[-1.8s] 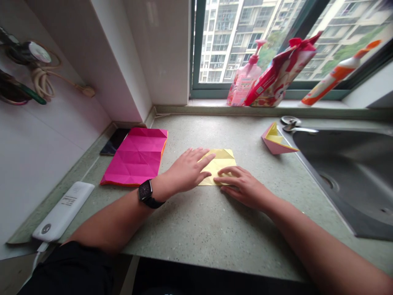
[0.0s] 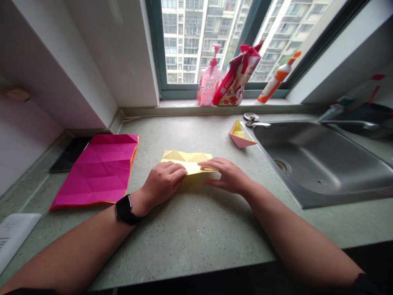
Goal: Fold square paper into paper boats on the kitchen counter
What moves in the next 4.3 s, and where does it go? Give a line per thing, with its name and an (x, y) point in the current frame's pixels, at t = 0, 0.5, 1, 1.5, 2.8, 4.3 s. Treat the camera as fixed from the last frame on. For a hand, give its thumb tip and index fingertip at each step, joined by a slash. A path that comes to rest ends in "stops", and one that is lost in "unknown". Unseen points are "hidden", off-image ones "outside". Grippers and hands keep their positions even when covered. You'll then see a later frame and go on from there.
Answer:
yellow origami paper: (187, 163) (194, 163) (194, 175) (193, 164) (190, 166) (189, 166)
left hand: (184, 175)/(185, 177) (176, 169)/(181, 171) (177, 171)/(181, 173) (184, 173)/(181, 174) (187, 183)/(194, 178) (184, 190)/(192, 186)
right hand: (203, 180)/(197, 168) (212, 166)/(205, 166) (206, 174)/(201, 171) (207, 169)/(203, 170) (199, 187)/(193, 184) (198, 187)/(193, 186)

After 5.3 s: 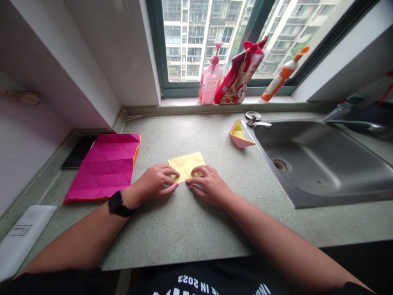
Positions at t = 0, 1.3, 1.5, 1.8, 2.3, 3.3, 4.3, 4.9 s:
yellow origami paper: (187, 166) (188, 163) (187, 163) (188, 162) (188, 163) (188, 164) (187, 163) (167, 162)
left hand: (177, 184)/(175, 190) (181, 178)/(177, 183) (183, 179)/(182, 182) (192, 187)/(196, 176) (197, 187)/(200, 175) (174, 182)/(170, 185) (168, 162)/(172, 152) (181, 175)/(182, 180)
right hand: (190, 186)/(186, 183) (207, 172)/(204, 173) (205, 175)/(201, 175) (205, 176)/(199, 175) (205, 176)/(199, 175) (207, 173)/(207, 176) (208, 164)/(205, 155) (195, 171)/(193, 154)

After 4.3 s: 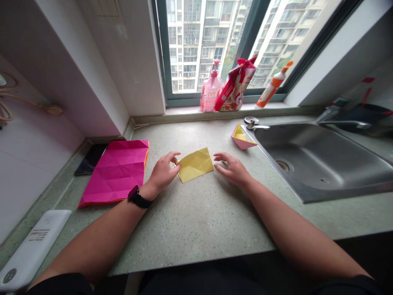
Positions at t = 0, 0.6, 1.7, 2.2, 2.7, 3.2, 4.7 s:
yellow origami paper: (195, 165) (178, 163) (184, 168) (183, 168) (183, 168) (188, 167) (186, 166)
left hand: (178, 165)/(181, 155) (192, 176)/(194, 179) (184, 190)/(189, 177) (187, 191)/(194, 184) (189, 190)/(196, 184) (191, 186)/(194, 181) (189, 189)/(195, 188)
right hand: (215, 165)/(211, 157) (204, 172)/(201, 155) (206, 166)/(200, 159) (200, 166)/(199, 168) (198, 166)/(193, 167) (199, 185)/(195, 185) (205, 177)/(204, 180)

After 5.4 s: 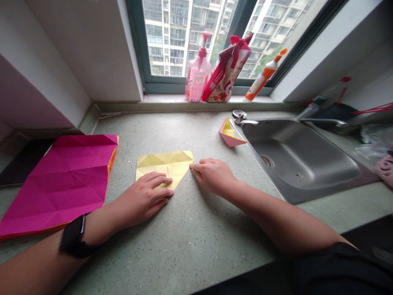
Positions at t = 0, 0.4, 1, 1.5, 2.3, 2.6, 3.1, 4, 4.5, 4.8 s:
right hand: (194, 170)/(193, 173) (197, 166)/(195, 168) (189, 177)/(189, 180) (190, 175)/(184, 172) (182, 193)/(176, 194) (180, 198)/(173, 199) (179, 200)/(174, 199) (185, 182)/(183, 183) (192, 171)/(192, 173) (195, 166)/(194, 166)

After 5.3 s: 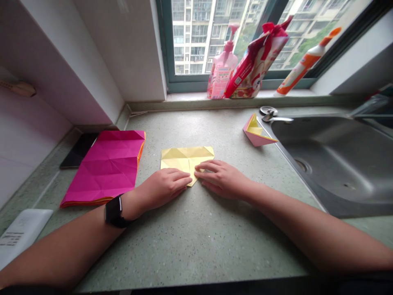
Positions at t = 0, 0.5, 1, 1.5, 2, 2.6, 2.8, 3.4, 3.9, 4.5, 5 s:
left hand: (187, 187)/(194, 184) (177, 174)/(183, 166) (178, 175)/(182, 174) (185, 183)/(189, 179) (183, 181)/(189, 178) (182, 187)/(193, 190) (181, 189)/(192, 191) (165, 175)/(170, 179) (158, 167)/(158, 172) (170, 174)/(171, 181) (185, 191)/(194, 192)
right hand: (201, 182)/(192, 178) (206, 178)/(197, 174) (203, 187)/(192, 177) (203, 179)/(196, 170) (200, 188)/(191, 181) (200, 191)/(191, 186) (200, 191)/(191, 186) (200, 191)/(191, 186) (200, 190)/(191, 186) (200, 190)/(190, 186) (206, 181)/(190, 184)

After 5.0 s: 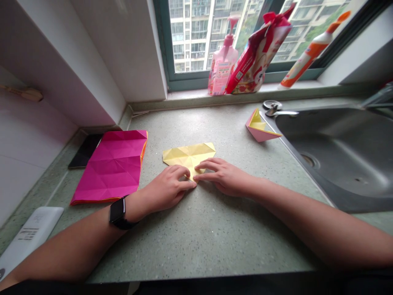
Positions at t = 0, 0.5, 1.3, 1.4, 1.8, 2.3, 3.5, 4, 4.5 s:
yellow origami paper: (190, 159) (189, 159) (190, 159) (191, 159) (192, 160) (195, 161) (194, 176) (194, 179) (199, 176)
left hand: (188, 188)/(197, 189) (169, 169)/(170, 173) (193, 189)/(201, 186) (192, 189)/(200, 186) (193, 190)/(193, 187) (176, 170)/(180, 170) (196, 196)/(196, 176) (179, 179)/(189, 175) (187, 182)/(197, 178)
right hand: (208, 177)/(193, 181) (209, 178)/(193, 181) (211, 171)/(198, 173) (211, 165)/(200, 165) (209, 164)/(204, 162) (205, 177)/(200, 179) (202, 184)/(200, 186) (208, 172)/(200, 171) (208, 163)/(203, 161)

